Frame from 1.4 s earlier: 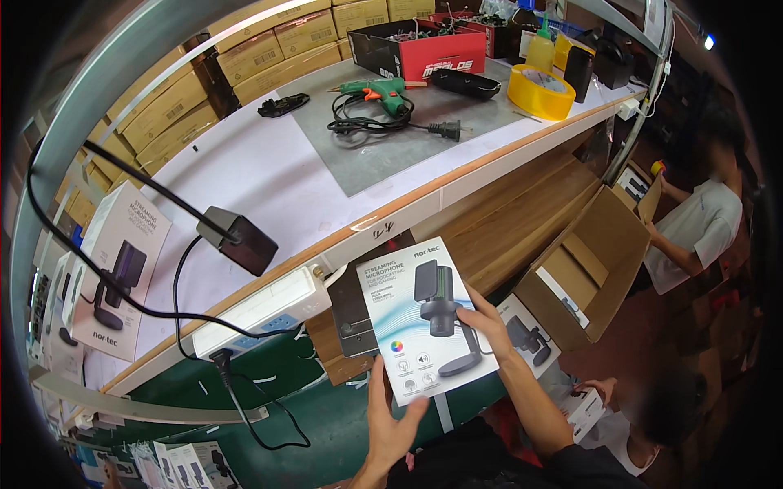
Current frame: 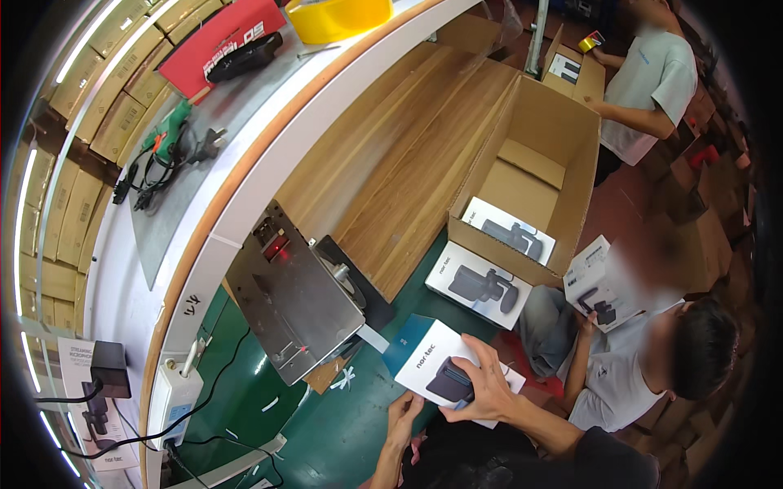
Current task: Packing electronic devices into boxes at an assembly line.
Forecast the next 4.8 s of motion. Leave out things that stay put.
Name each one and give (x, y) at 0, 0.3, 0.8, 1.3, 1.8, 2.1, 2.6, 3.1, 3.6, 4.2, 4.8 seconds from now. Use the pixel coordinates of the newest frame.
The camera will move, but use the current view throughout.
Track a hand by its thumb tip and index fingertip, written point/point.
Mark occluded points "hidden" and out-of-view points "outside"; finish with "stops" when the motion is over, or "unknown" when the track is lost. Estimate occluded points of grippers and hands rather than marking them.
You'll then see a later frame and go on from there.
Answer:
white and teal microphone box: (450, 369) (455, 335) (451, 342) stops
white and teal microphone box: hidden hidden outside outside outside outside outside (328, 477) (396, 423) stops
white and teal microphone box: hidden hidden outside outside outside outside outside (316, 486) (374, 445) (356, 428) (345, 441)
white and teal microphone box: hidden hidden outside outside outside outside outside outside (326, 485) (323, 478) (323, 478)
white and teal microphone box: hidden hidden outside outside outside outside outside outside outside (303, 486) (303, 486)
left hand: (417, 394)/(425, 397) (411, 423)/(420, 424) (350, 466)/(353, 467) outside outside outside outside outside (340, 477)/(319, 468) (393, 462)/(388, 445) (401, 441)/(373, 425)
right hand: (445, 405)/(455, 360) (442, 358)/(442, 326) (442, 393)/(447, 374) (434, 441)/(434, 426) (381, 455)/(378, 442) outside/(323, 481) outside (331, 485)/(357, 462) (368, 423)/(386, 393) (387, 419)/(402, 376) (430, 433)/(415, 377)

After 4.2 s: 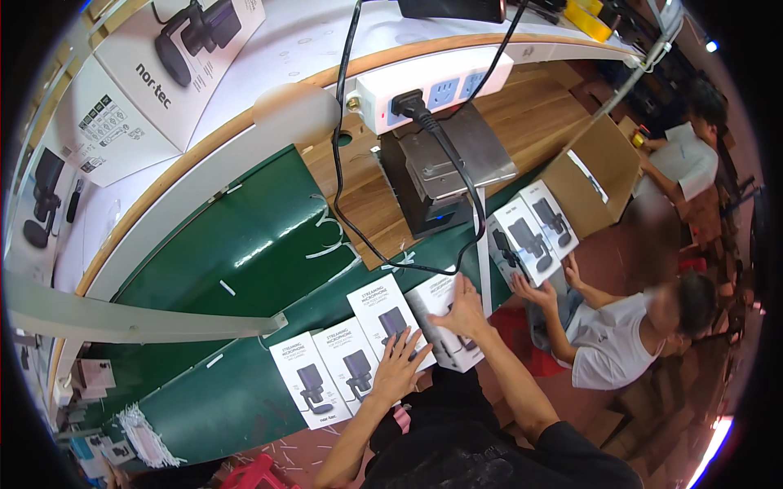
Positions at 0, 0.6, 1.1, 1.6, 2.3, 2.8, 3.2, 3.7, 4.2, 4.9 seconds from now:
white and teal microphone box: (447, 320) (471, 300) (484, 299) (476, 304) (473, 285) (501, 268) (525, 181) (496, 136) (520, 160) (557, 223)
left hand: (421, 373)/(429, 345) (463, 329)/(429, 312) (475, 333)/(461, 285) (463, 335)/(456, 285) (494, 333)/(495, 300) (491, 339)/(508, 304) (498, 177)/(460, 174) (500, 187)/(488, 151) (517, 225)/(510, 193) (528, 283)/(507, 214)
right hand: (429, 318)/(461, 274) (488, 328)/(491, 265) (482, 342)/(468, 284) (489, 327)/(465, 281) (512, 253)/(492, 245) (524, 252)/(494, 265) (564, 210)/(545, 179) (509, 124)/(488, 122) (533, 159)/(514, 152) (619, 227)/(626, 204)

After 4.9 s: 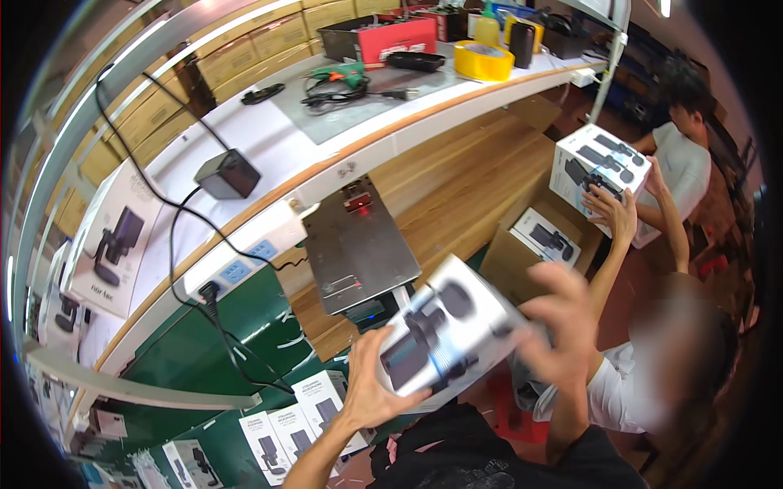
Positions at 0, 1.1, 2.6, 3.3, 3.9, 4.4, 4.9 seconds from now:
white and teal microphone box: (447, 333) (379, 242) (484, 334) (484, 313) stops
white and teal microphone box: (325, 406) (325, 406) (325, 406) (354, 400) (431, 365) (392, 254) (384, 230)
left hand: (424, 391)/(388, 328) (389, 305)/(372, 269) (455, 378)/(436, 371) (384, 403)/(353, 384) (431, 384)/(386, 356) (424, 316)/(381, 284) (375, 263)/(357, 235)
right hand: (521, 332)/(529, 303) (408, 200)/(390, 212) (462, 339)/(483, 298) (426, 373)/(429, 362) (494, 343)/(464, 330) (429, 218)/(422, 234) (388, 178)/(383, 193)

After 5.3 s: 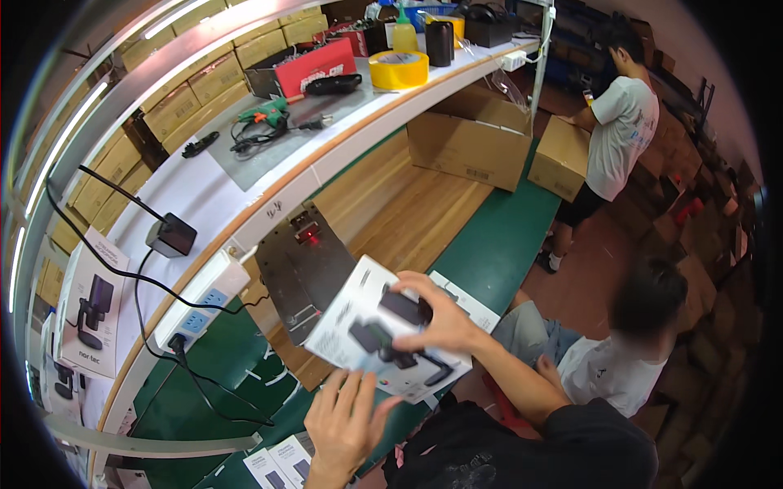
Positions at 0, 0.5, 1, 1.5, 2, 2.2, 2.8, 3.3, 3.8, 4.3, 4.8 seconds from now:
white and teal microphone box: (389, 330) (387, 338) (332, 276) (343, 269) (350, 410) (364, 420) (363, 409) (364, 404) (432, 355) (426, 344) (426, 336)
left hand: (391, 403)/(375, 368) (385, 379)/(344, 340) (364, 329)/(321, 302) (346, 334)/(323, 305) (377, 436)/(352, 424) (384, 440)/(358, 432) (394, 430)/(368, 397) (385, 426)/(359, 394) (394, 439)/(383, 422) (356, 447)/(352, 443) (329, 456)/(292, 459)
right hand: (399, 340)/(392, 292) (458, 317)/(460, 284) (360, 244)/(352, 242) (357, 242)/(353, 235) (383, 372)/(372, 381) (382, 385)/(377, 388) (396, 431)/(370, 399) (406, 422)/(379, 383) (460, 392)/(487, 360) (447, 376)/(459, 374) (436, 420)/(443, 417)

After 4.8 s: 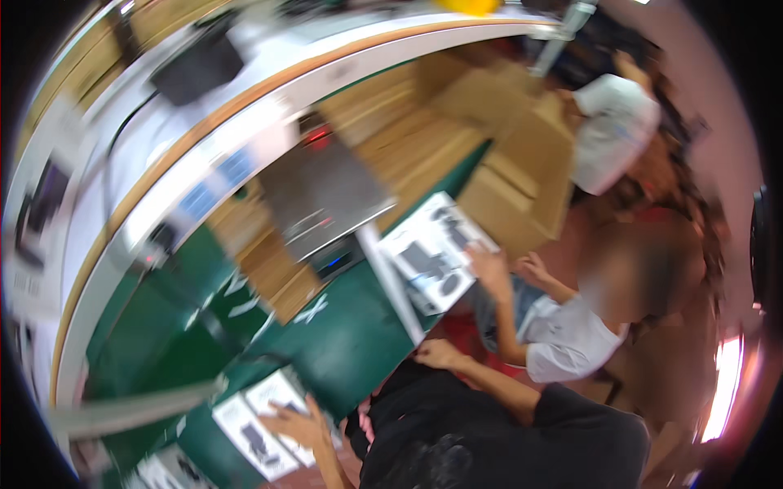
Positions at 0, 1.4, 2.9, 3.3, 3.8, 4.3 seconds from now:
white and teal microphone box: (288, 413) (369, 345) (341, 368) (341, 378) (302, 387) (322, 390)
left hand: (305, 398)/(265, 404) (373, 384)/(333, 350) (376, 376)/(352, 355) (370, 377)/(340, 356) (323, 412)/(275, 407) (358, 401)/(329, 367)
right hand: (416, 359)/(421, 356) (393, 331)/(378, 310) (380, 383)/(336, 354) (376, 384)/(329, 350) (359, 336)/(341, 294) (403, 335)/(403, 321)

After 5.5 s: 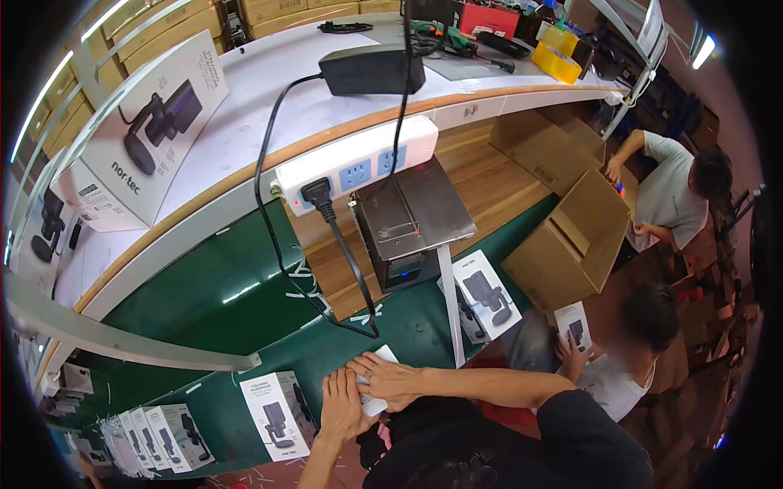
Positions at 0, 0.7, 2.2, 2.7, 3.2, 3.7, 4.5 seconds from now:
white and teal microphone box: (371, 381) (420, 371) (450, 195) (483, 345) (494, 247) (445, 198) (480, 289)
left hand: (376, 412)/(351, 371) (403, 421)/(364, 369) (448, 252)/(437, 221) (460, 387)/(484, 310) (466, 274)/(434, 261) (451, 254)/(435, 216) (463, 355)/(467, 346)
right hand: (383, 404)/(353, 379) (452, 391)/(425, 337) (464, 176)/(451, 178) (486, 387)/(472, 353) (540, 240)/(537, 212) (456, 172)/(445, 162) (519, 300)/(518, 266)

